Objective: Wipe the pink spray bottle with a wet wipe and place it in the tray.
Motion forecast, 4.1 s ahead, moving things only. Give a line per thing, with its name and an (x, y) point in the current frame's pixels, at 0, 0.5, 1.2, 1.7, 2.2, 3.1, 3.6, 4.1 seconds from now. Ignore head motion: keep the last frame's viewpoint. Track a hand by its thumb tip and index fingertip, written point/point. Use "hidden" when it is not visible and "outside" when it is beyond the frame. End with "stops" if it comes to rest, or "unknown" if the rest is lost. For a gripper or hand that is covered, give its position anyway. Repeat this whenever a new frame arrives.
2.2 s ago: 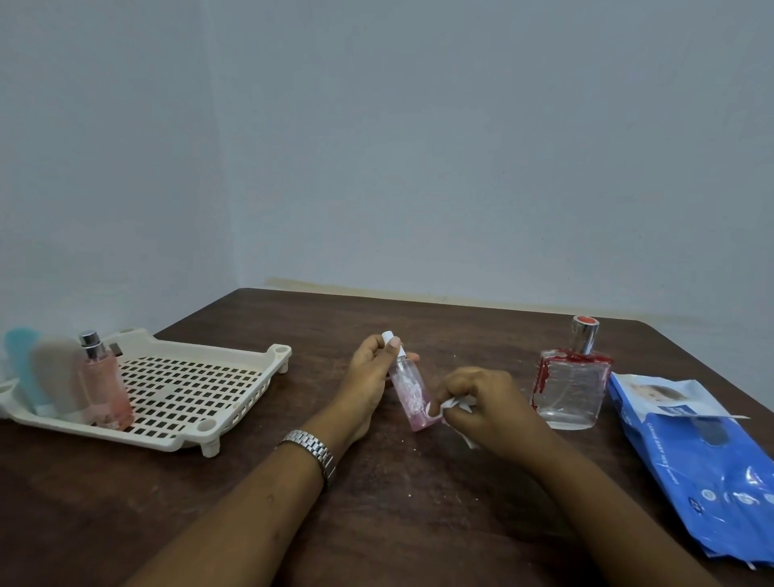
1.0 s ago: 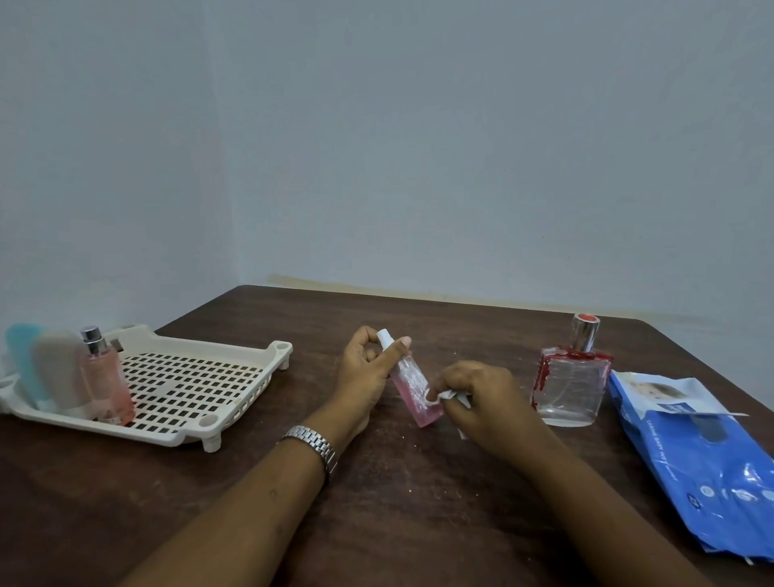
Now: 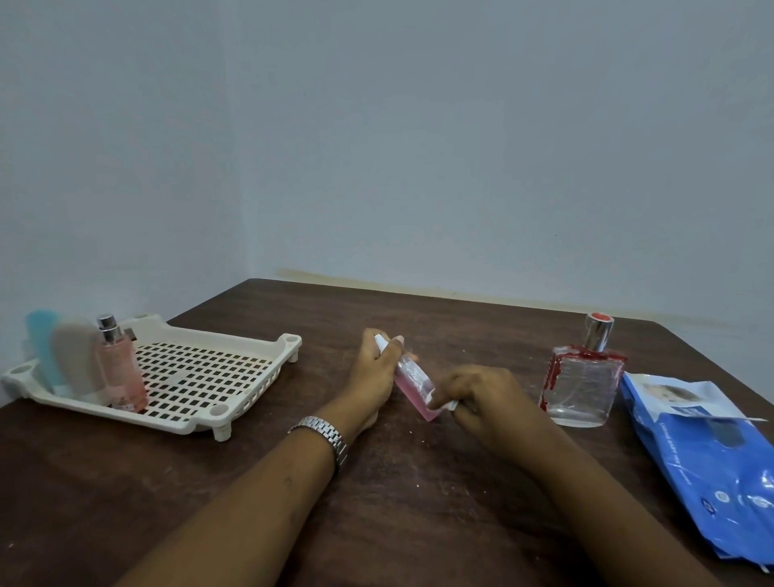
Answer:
white wet wipe: (449, 405) (441, 406) (439, 403) (450, 404) (447, 396) (454, 387) stops
left hand: (399, 335)/(394, 341) (399, 332)/(394, 341) (398, 334)/(396, 341) (397, 334)/(397, 340) (395, 334)/(400, 337) (408, 332)/(416, 336) (415, 327)/(415, 333) (423, 330)/(418, 333)
right hand: (449, 400)/(422, 398) (442, 395)/(413, 398) (445, 401)/(422, 411) (437, 404)/(426, 404) (436, 388)/(425, 375) (439, 388)/(424, 357) (440, 384)/(429, 370) (448, 382)/(437, 374)

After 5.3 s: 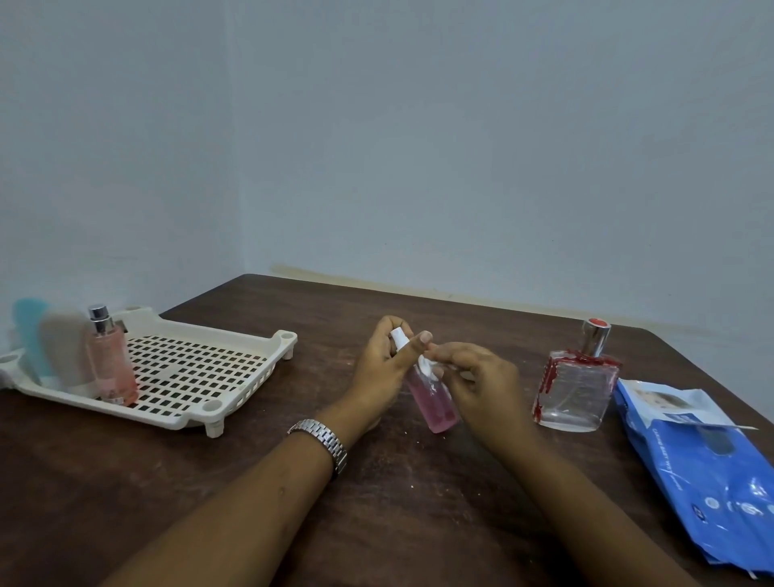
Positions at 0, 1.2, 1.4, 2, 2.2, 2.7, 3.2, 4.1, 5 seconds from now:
pink spray bottle with white nozzle: (426, 386) (416, 392) (409, 388) (407, 387) (409, 386) (408, 385) (416, 390) (425, 396) (433, 403)
white wet wipe: (429, 368) (411, 375) (429, 394) (438, 404) (441, 398) (436, 411) (439, 393) (440, 369) (444, 349)
left hand: (430, 332)/(415, 338) (412, 319)/(412, 340) (405, 321)/(407, 340) (399, 321)/(403, 340) (400, 323)/(404, 340) (395, 322)/(401, 338) (404, 320)/(412, 337) (400, 310)/(417, 339) (415, 301)/(459, 309)
right hand: (441, 365)/(426, 347) (425, 379)/(408, 370) (420, 396)/(405, 384) (425, 410)/(424, 406) (425, 402)/(426, 402) (413, 413)/(415, 408) (424, 395)/(422, 391) (432, 363)/(419, 355) (424, 359)/(427, 326)

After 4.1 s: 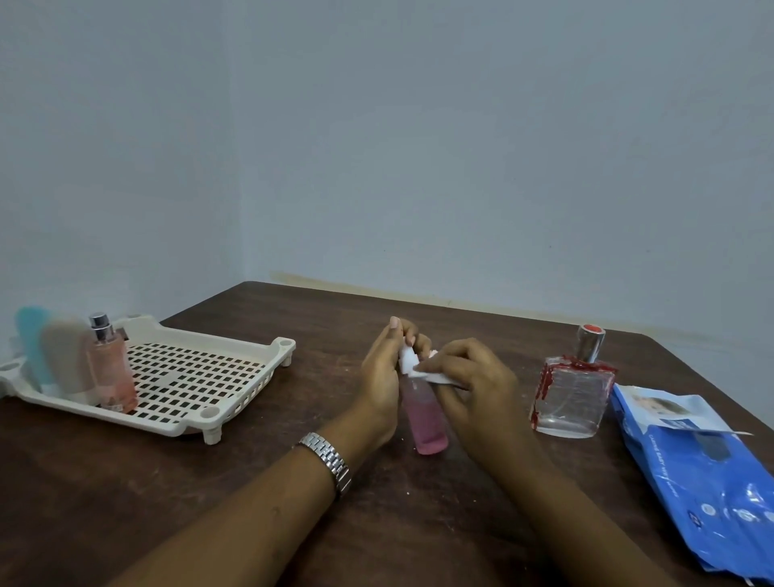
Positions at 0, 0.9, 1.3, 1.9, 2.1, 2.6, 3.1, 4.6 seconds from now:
pink spray bottle with white nozzle: (421, 402) (428, 409) (433, 408) (427, 411) (413, 405) (412, 397) (399, 388) (401, 398)
white wet wipe: (435, 375) (440, 355) (447, 374) (448, 378) (422, 385) (418, 371) (411, 403) (424, 399)
left hand: (397, 316)/(413, 345) (410, 308)/(455, 315) (423, 329)/(442, 288) (431, 330)/(454, 323) (409, 326)/(431, 352) (428, 326)/(416, 357) (400, 326)/(392, 361) (389, 323)/(407, 337)
right hand: (428, 369)/(415, 361) (420, 365)/(422, 332) (431, 358)/(422, 348) (422, 370)/(429, 370) (405, 381)/(402, 378) (413, 382)/(404, 374) (418, 413)/(396, 414) (412, 408)/(413, 402)

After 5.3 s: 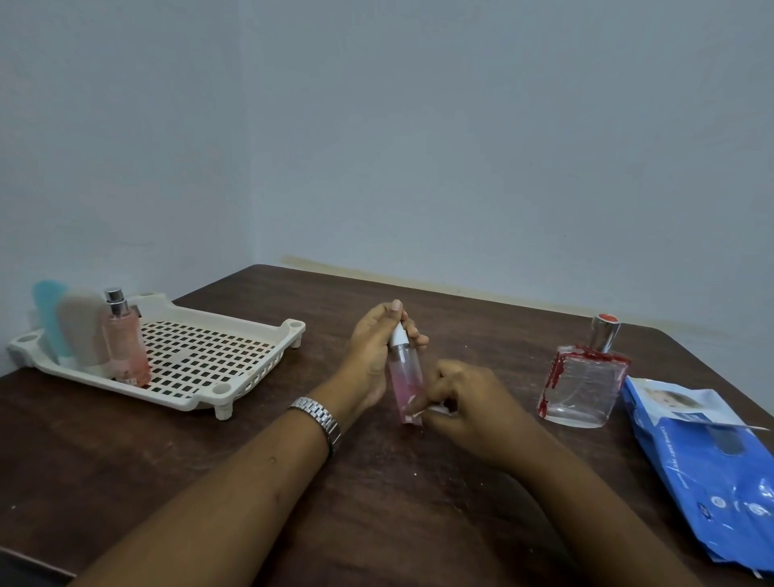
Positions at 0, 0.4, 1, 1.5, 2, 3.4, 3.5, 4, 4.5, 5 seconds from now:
pink spray bottle with white nozzle: (405, 375) (418, 386) (397, 376) (412, 378) (397, 371) (415, 387) (419, 388) (400, 377) (403, 377) (434, 399)
white wet wipe: (435, 409) (417, 352) (420, 413) (426, 367) (406, 402) (421, 370) (430, 356) (416, 402) (410, 392) (452, 372)
left hand: (403, 303)/(410, 319) (421, 308)/(425, 329) (385, 305)/(404, 323) (443, 326)/(443, 338) (403, 317)/(411, 335) (424, 327)/(437, 330) (427, 328)/(441, 333) (393, 321)/(409, 325) (409, 314)/(421, 328) (434, 310)/(466, 337)
right hand: (410, 408)/(396, 401) (423, 361)/(410, 344) (420, 416)/(400, 414) (421, 365)/(415, 356) (407, 407)/(390, 406) (422, 371)/(408, 361) (429, 361)/(419, 350) (406, 406)/(392, 397) (405, 398)/(397, 392) (431, 359)/(423, 354)

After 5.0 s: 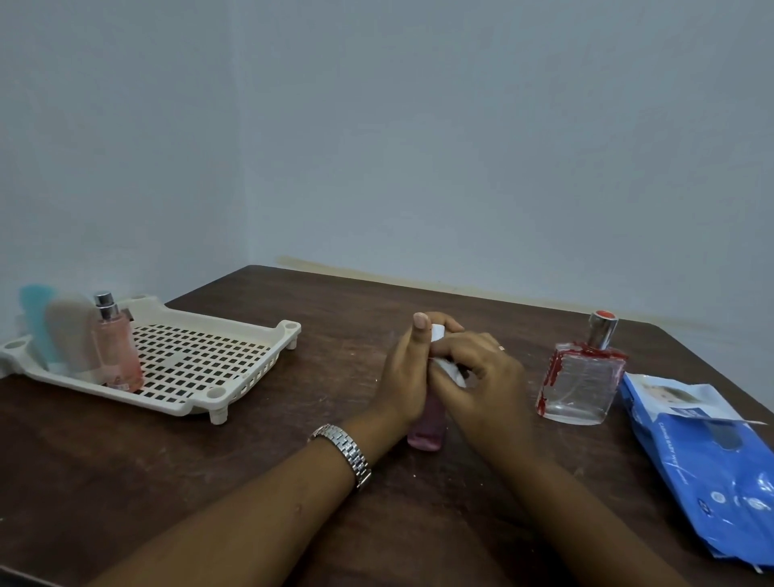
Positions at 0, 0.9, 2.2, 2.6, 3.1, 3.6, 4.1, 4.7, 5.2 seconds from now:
pink spray bottle with white nozzle: (432, 397) (438, 391) (409, 362) (437, 349) (437, 350) (442, 348) (444, 348) (426, 348) (442, 360)
white wet wipe: (449, 369) (462, 372) (450, 368) (481, 338) (487, 335) (491, 335) (497, 339) (441, 337) (468, 330)
left hand: (430, 308)/(463, 334) (433, 311)/(456, 322) (371, 309)/(376, 323) (463, 351)/(435, 366) (469, 367)/(434, 350) (471, 363)/(434, 347) (475, 362)/(441, 348) (429, 305)/(444, 315) (438, 315)/(467, 361)
right hand: (428, 357)/(419, 352) (446, 356)/(438, 345) (412, 387)/(434, 337) (465, 339)/(472, 314) (465, 334)/(464, 320) (467, 332)/(473, 313) (470, 330)/(476, 317) (432, 349)/(429, 306) (468, 336)/(461, 303)

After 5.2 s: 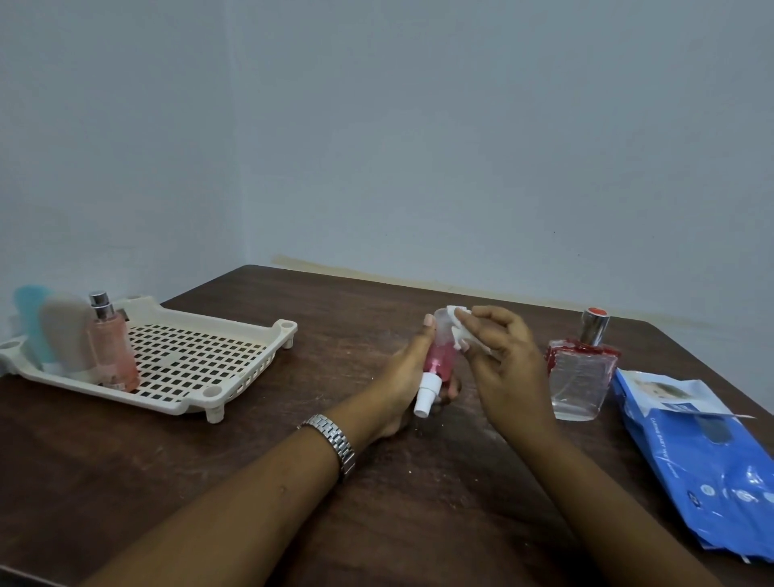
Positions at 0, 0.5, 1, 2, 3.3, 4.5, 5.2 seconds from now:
pink spray bottle with white nozzle: (438, 359) (406, 349) (427, 369) (454, 366) (445, 366) (453, 377) (455, 376)
white wet wipe: (463, 329) (406, 349) (441, 358) (483, 343) hidden (472, 332) (476, 338)
left hand: (434, 315)/(462, 361) (380, 300)/(424, 323) (424, 324)/(440, 343) (462, 392)/(462, 360) (466, 394)/(458, 349) (462, 402)/(472, 355) (469, 404)/(471, 357)
right hand: (463, 336)/(457, 303) (424, 366)/(397, 352) (452, 367)/(424, 332) (464, 338)/(484, 324) (474, 361)/(458, 357) (449, 317)/(437, 317) (474, 308)/(454, 314)

